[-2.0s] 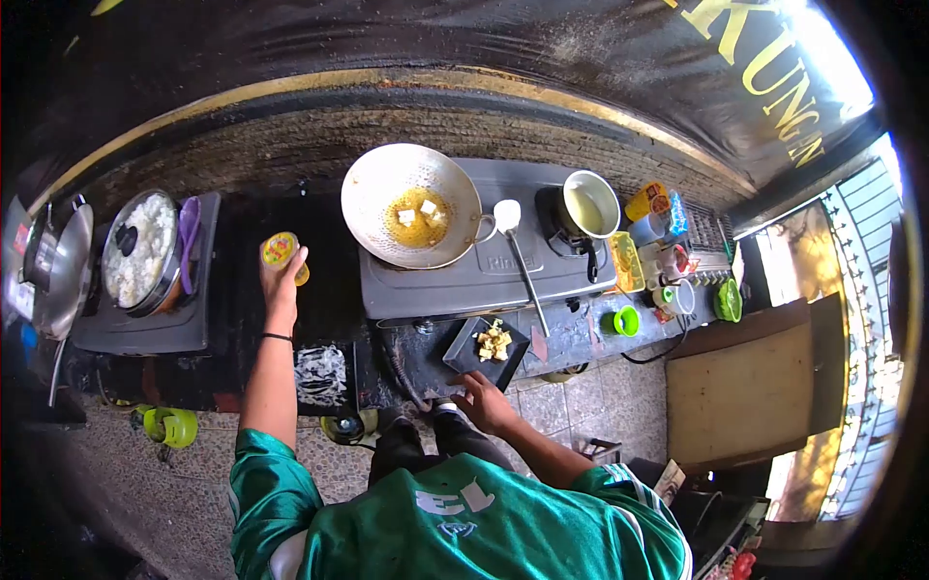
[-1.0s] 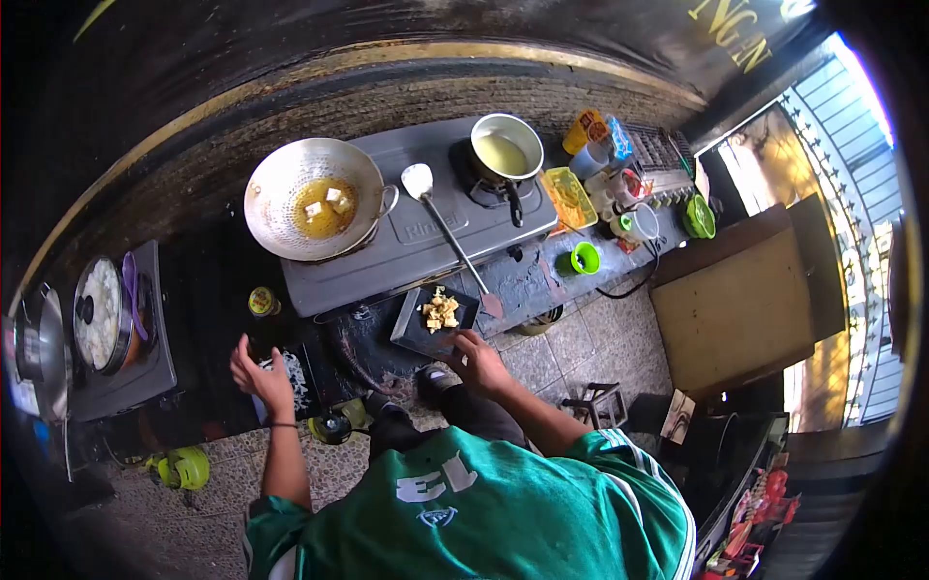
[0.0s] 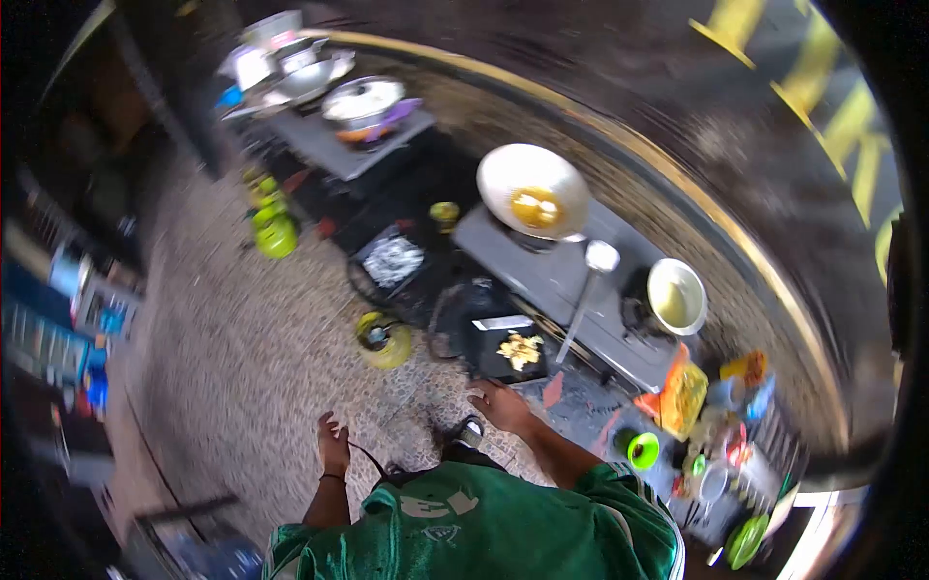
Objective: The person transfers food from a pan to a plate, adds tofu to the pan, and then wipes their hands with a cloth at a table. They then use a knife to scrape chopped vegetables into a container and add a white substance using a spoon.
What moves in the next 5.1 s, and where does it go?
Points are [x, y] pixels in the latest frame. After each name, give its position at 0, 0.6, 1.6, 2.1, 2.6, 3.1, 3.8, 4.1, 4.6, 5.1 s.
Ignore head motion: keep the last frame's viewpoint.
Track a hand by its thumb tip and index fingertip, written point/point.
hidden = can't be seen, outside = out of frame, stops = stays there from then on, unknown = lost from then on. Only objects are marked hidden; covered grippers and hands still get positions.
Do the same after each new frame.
left hand: [345, 429]/[331, 412] outside outside unknown
right hand: [472, 401]/[472, 389] [278, 544]/[265, 537] outside unknown

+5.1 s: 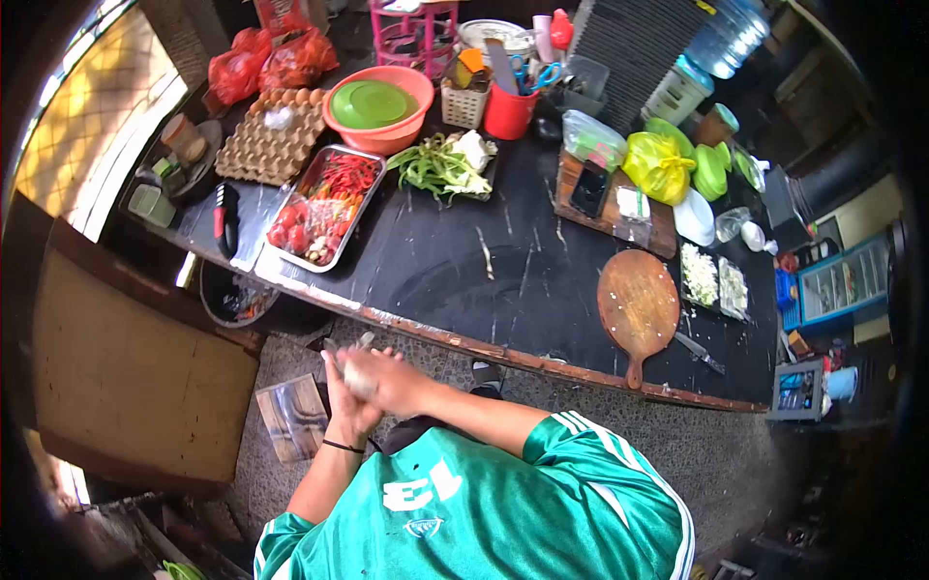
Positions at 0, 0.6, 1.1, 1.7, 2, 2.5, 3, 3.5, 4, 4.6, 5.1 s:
beige wiping cloth: [359, 373] [399, 352] [326, 368] [317, 371] [279, 362] [234, 344] [187, 306] [187, 288] [162, 283] [175, 289] [188, 296]
left hand: [325, 352]/[373, 343] [323, 315]/[346, 340] [293, 354]/[285, 348] [315, 371]/[308, 366] [280, 365]/[274, 364] [228, 348]/[236, 333] [192, 329]/[171, 294] [175, 291]/[175, 296] [141, 265]/[156, 269] [154, 283]/[163, 274] [162, 283]/[180, 277]
right hand: [358, 383]/[348, 351] [431, 370]/[430, 362] [331, 409]/[315, 354] [309, 381]/[325, 379] [276, 371]/[287, 362] [230, 375]/[232, 359] [185, 315]/[189, 313] [184, 284]/[188, 284] [166, 282]/[157, 268] [139, 277]/[128, 263] [173, 314]/[178, 281]

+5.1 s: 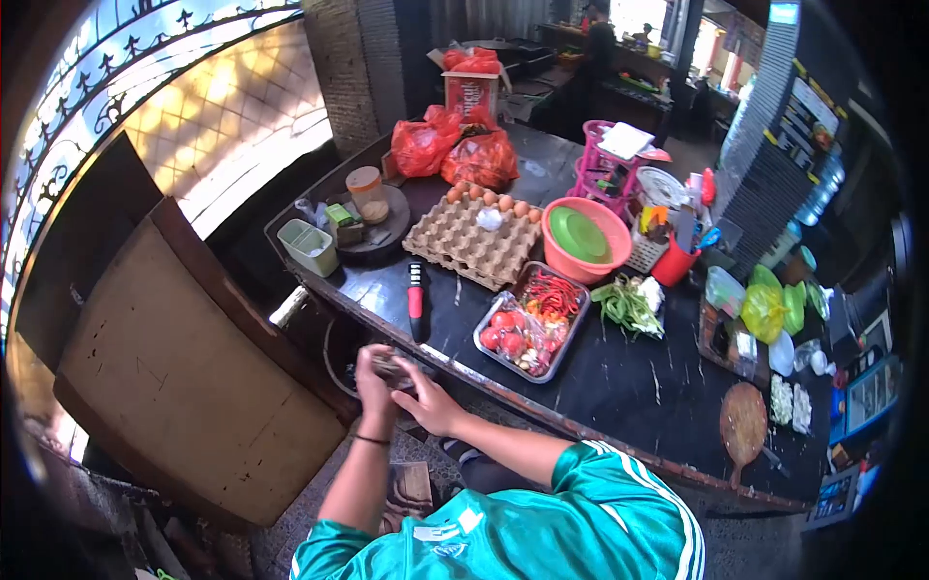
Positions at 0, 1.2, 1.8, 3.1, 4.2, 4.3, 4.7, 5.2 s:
beige wiping cloth: [392, 373] [713, 451] [700, 443] [741, 441] [783, 433] [785, 433] [801, 456] [788, 423]
round wooden cutting board: [745, 423] [745, 423] [742, 425] [669, 386] stops
kitchen knife: [775, 461] [775, 461] [775, 461] [780, 459] [786, 556] [785, 559] [784, 568] [808, 546]
left hand: [362, 349]/[386, 351] [661, 449]/[660, 445] [684, 456]/[692, 438] [731, 423]/[728, 419] [786, 440]/[774, 441] [788, 442]/[777, 442] [799, 471]/[797, 462] [776, 435]/[774, 430]
right hand: [394, 393]/[396, 357] [689, 483]/[697, 458] [734, 474]/[747, 472] [777, 459]/[784, 453] [778, 562]/[774, 561] [777, 565]/[774, 565] [772, 574]/[770, 573] [796, 552]/[791, 552]

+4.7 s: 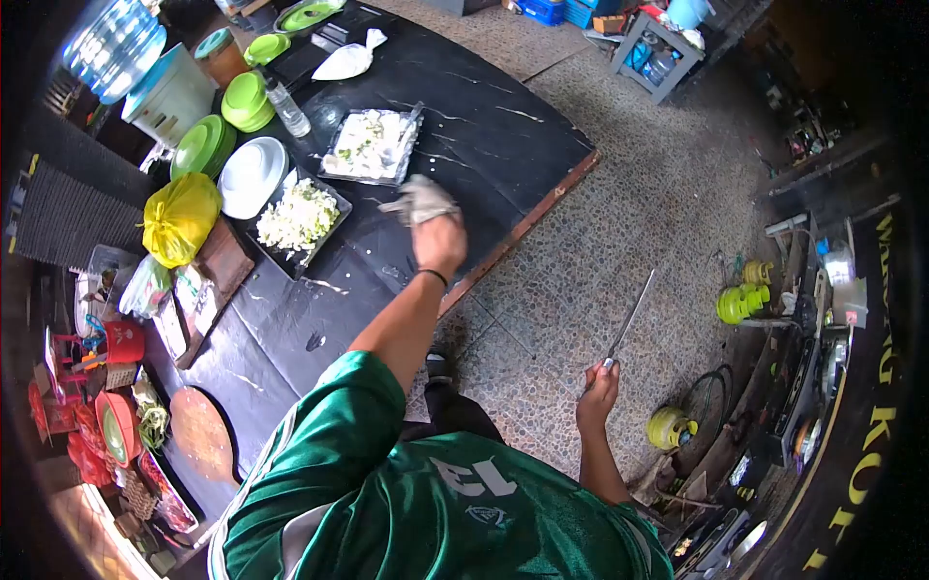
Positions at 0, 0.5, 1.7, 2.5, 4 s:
beige wiping cloth: [422, 200] [257, 323] [280, 403] [225, 452] [248, 436]
kitchen knife: [629, 322] [636, 273] [355, 316] [262, 391] [259, 383]
left hand: [452, 210]/[438, 201] [268, 348]/[269, 335] [260, 408]/[267, 389] [203, 467]/[203, 450] [208, 426]/[210, 424]
right hand: [602, 368]/[595, 369] [608, 320]/[596, 325] [409, 350]/[416, 336] [276, 386]/[285, 383] [269, 224]/[257, 213]

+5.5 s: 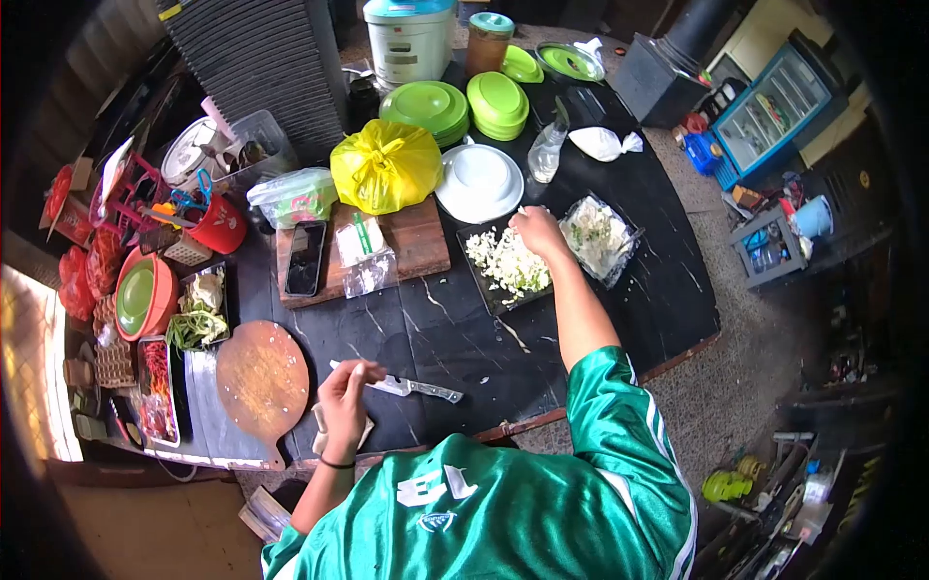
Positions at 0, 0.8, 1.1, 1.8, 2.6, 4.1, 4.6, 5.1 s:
black square plate of chopped onion: [509, 261] [508, 264] [504, 265] [581, 424] outside outside outside outside
left hand: [362, 365]/[375, 369] [490, 281]/[468, 281] [477, 283]/[463, 273] [559, 429]/[568, 424] outside outside outside outside
right hand: [516, 217]/[516, 222] [510, 213]/[523, 221] [518, 223]/[529, 233] [635, 432]/[636, 433] outside outside outside outside

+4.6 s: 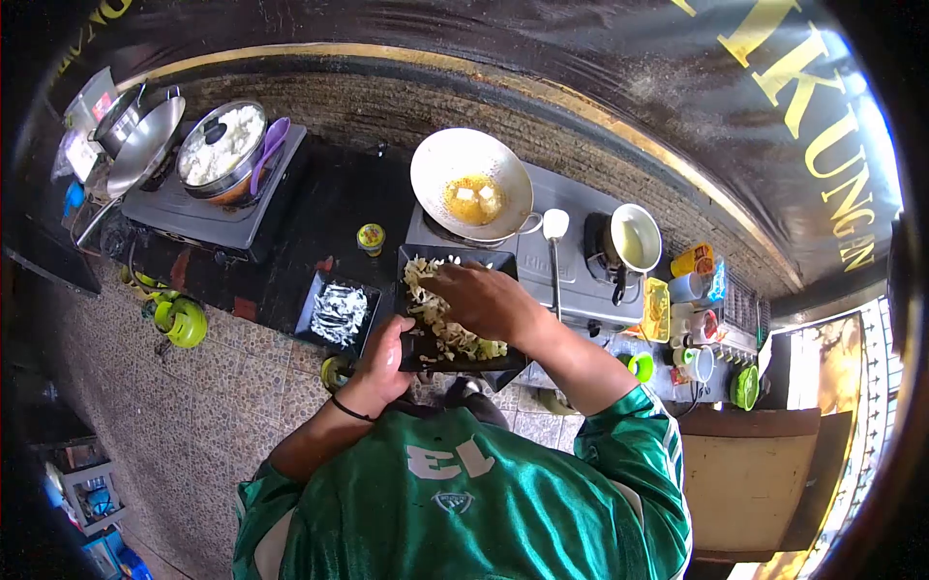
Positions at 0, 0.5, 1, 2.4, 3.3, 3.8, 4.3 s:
black square plate of chopped onion: [459, 309] [462, 284] [468, 261] [321, 303] [323, 313] [395, 297] [440, 293]
left hand: [409, 318]/[430, 314] [413, 298]/[431, 296] [422, 275]/[443, 268] [289, 340]/[296, 327] [292, 352]/[299, 336] [352, 327]/[362, 314] [394, 316]/[408, 304]
right hand: [451, 314]/[424, 278] [451, 262]/[440, 253] [452, 209]/[459, 217] [474, 187]/[469, 185] [477, 181]/[474, 181] [443, 217]/[433, 201] [429, 308]/[401, 275]

